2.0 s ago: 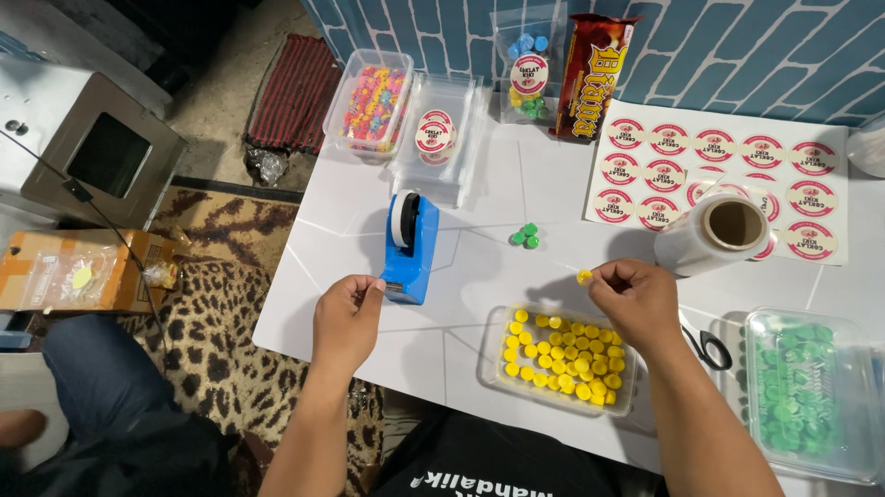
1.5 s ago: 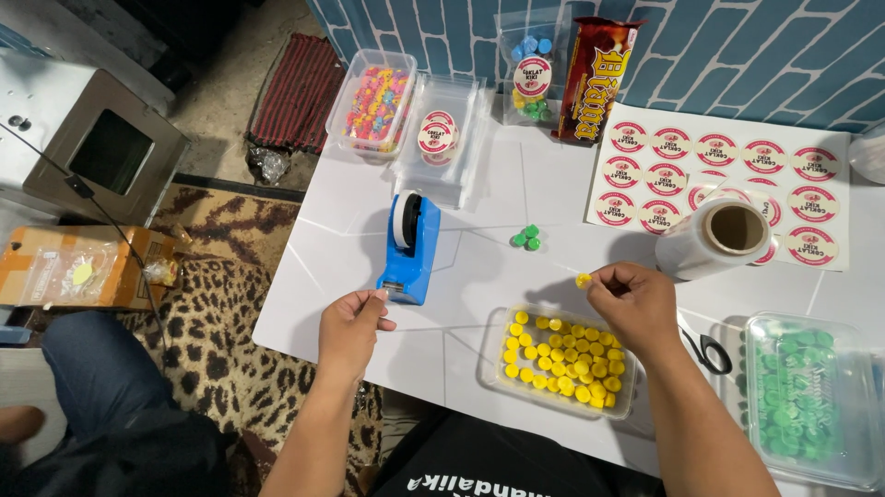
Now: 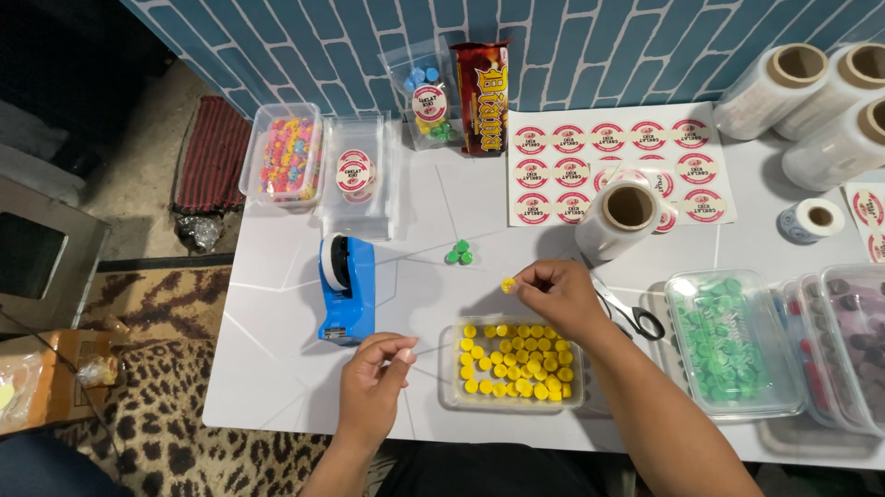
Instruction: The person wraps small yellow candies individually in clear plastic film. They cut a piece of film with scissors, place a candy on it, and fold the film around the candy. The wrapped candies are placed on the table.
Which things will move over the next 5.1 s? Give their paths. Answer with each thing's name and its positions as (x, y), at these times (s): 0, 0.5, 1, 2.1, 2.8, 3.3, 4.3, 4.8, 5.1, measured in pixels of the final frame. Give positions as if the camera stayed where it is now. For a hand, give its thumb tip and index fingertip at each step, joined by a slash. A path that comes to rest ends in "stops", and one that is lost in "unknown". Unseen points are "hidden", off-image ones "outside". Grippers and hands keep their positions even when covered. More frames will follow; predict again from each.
small yellow candy: (509, 286) (512, 286) (512, 284) (514, 295) (519, 304) (521, 311) (535, 297) (484, 271) (452, 255)
left hand: (409, 351)/(417, 344) (493, 309)/(505, 294) (496, 308)/(506, 294) (506, 303)/(496, 294) (507, 309)/(509, 291) (516, 312)/(526, 296) (519, 304)/(523, 278) (510, 307)/(513, 284) (465, 265)/(463, 245)
right hand: (512, 286)/(513, 294) (512, 291)/(515, 299) (517, 294)/(513, 297) (514, 300)/(512, 301) (515, 304)/(516, 314) (516, 307)/(519, 317) (525, 280)/(521, 306) (503, 301)/(510, 311) (532, 269)/(521, 274)

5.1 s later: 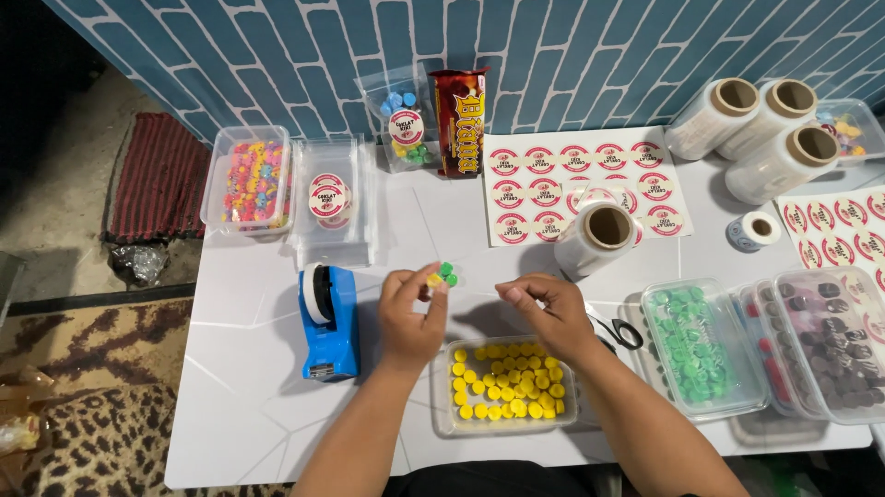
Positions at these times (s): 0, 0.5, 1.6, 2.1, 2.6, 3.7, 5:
roll of clear plastic film: (593, 240) (593, 240) (593, 240) (593, 240) (593, 240) (577, 219) (492, 288)
left hand: (440, 285)/(437, 265) (422, 279)/(418, 265) (448, 295)/(431, 283) (444, 302)/(420, 281) (426, 322)/(400, 297) (409, 324)/(385, 299) (470, 326)/(466, 249)
right hand: (508, 287)/(496, 292) (503, 289)/(502, 290) (499, 293)/(499, 295) (503, 292)/(503, 294) (521, 295)/(513, 300) (569, 246)/(587, 226) (544, 268)/(528, 252)

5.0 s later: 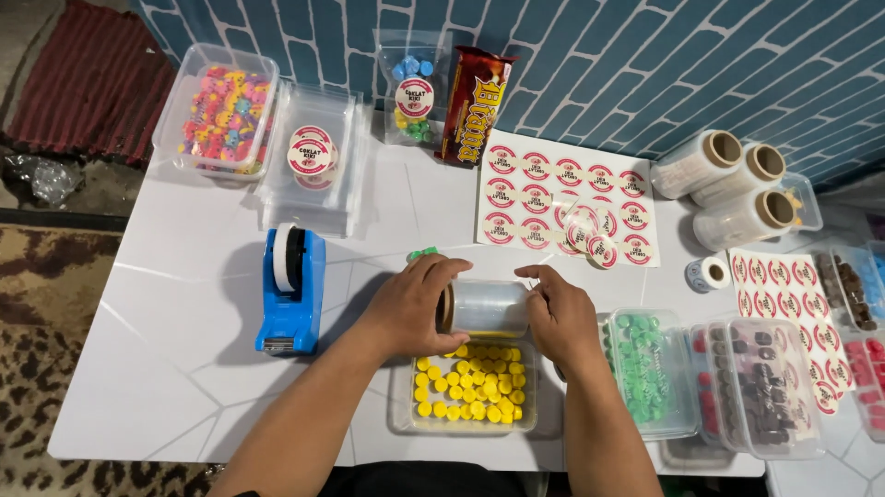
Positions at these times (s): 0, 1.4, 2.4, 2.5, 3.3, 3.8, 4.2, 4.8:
roll of clear plastic film: (487, 308) (492, 311) (488, 308) (489, 308) (491, 313) (491, 324) stops
left hand: (461, 342)/(467, 267) (479, 332)/(481, 307) (487, 312)/(481, 309) (488, 312)/(481, 310) (487, 321)/(488, 301) (478, 300)/(485, 311) (478, 310)/(490, 286) (471, 311)/(483, 288)
right hand: (538, 295)/(523, 277) (523, 300)/(516, 299) (506, 314)/(502, 305) (507, 312)/(501, 306) (506, 303)/(513, 305) stops

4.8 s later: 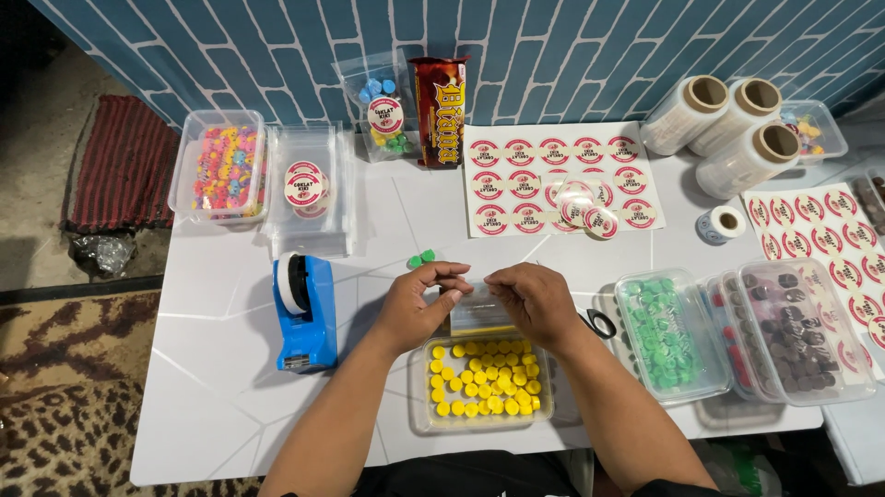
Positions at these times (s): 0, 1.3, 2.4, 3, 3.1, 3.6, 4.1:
black-handled scissors: (595, 322) (595, 322) (595, 322) (595, 322) (595, 322) (595, 322) (570, 313)
left hand: (459, 294)/(468, 269) (460, 293)/(455, 275) (441, 293)/(439, 248) (469, 286)/(482, 290) (467, 284)/(482, 289) (461, 270)/(478, 274) (470, 276)/(494, 280)
right hand: (491, 281)/(492, 280) (491, 282)/(492, 280) (491, 283)/(490, 280) (493, 279)/(491, 275) (499, 273)/(497, 267) (550, 267)/(547, 259) (585, 345)/(587, 345)

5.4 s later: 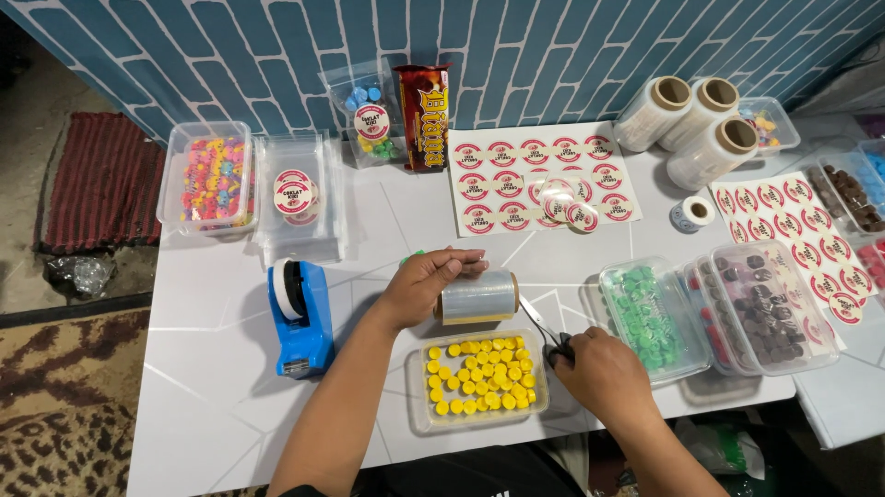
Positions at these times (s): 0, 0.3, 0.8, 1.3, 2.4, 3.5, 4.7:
black-handled scissors: (548, 335) (550, 342) (588, 340) (589, 284) (548, 277) (540, 282) (529, 288)
right hand: (561, 357)/(578, 362) (568, 365)/(581, 361) (597, 376)/(624, 364) (606, 326)/(615, 273) (582, 305)/(585, 271) (575, 304)/(581, 279) (564, 307)/(572, 283)

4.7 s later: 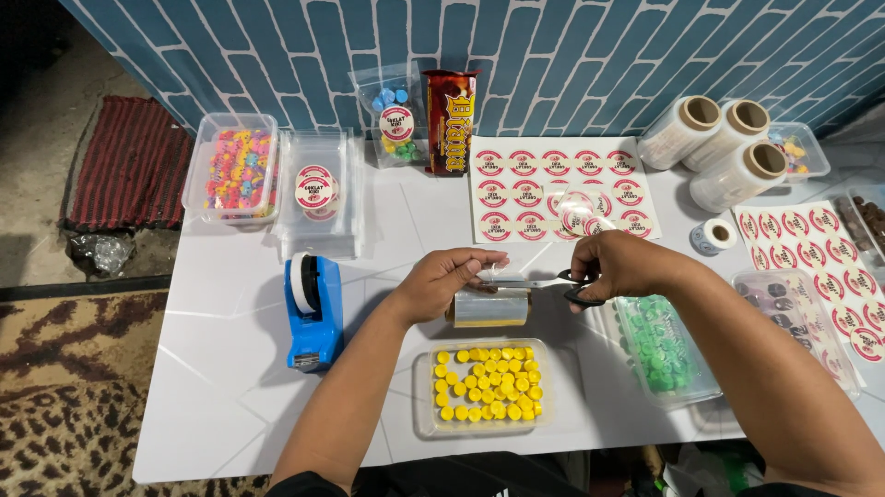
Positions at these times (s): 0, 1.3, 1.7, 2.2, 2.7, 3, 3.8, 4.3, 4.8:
roll of clear plastic film: (491, 306) (491, 306) (491, 306) (491, 306) (491, 306) (494, 301) (541, 233) stops
black-handled scissors: (546, 283) (517, 290) (561, 292) (571, 319) (553, 290) stops
small piece of clear plastic film: hidden hidden (488, 262) (487, 257) (494, 258) (481, 248) (445, 265) (471, 276) (450, 269)
left hand: (481, 261)/(505, 255) (479, 258)/(504, 251) (476, 257)/(501, 250) (473, 253)/(499, 246) (482, 256)/(505, 250) (466, 248)/(489, 239) (430, 255)/(459, 251) (444, 267)/(469, 262) (440, 261)/(463, 256)
right hand: (575, 311)/(585, 287) (552, 308)/(561, 292) (588, 303)/(592, 289) (583, 343)/(598, 346) (539, 343)/(545, 315) (518, 315)/(532, 312) (530, 264)/(541, 254) (495, 275)/(508, 261) (535, 289)/(544, 281)

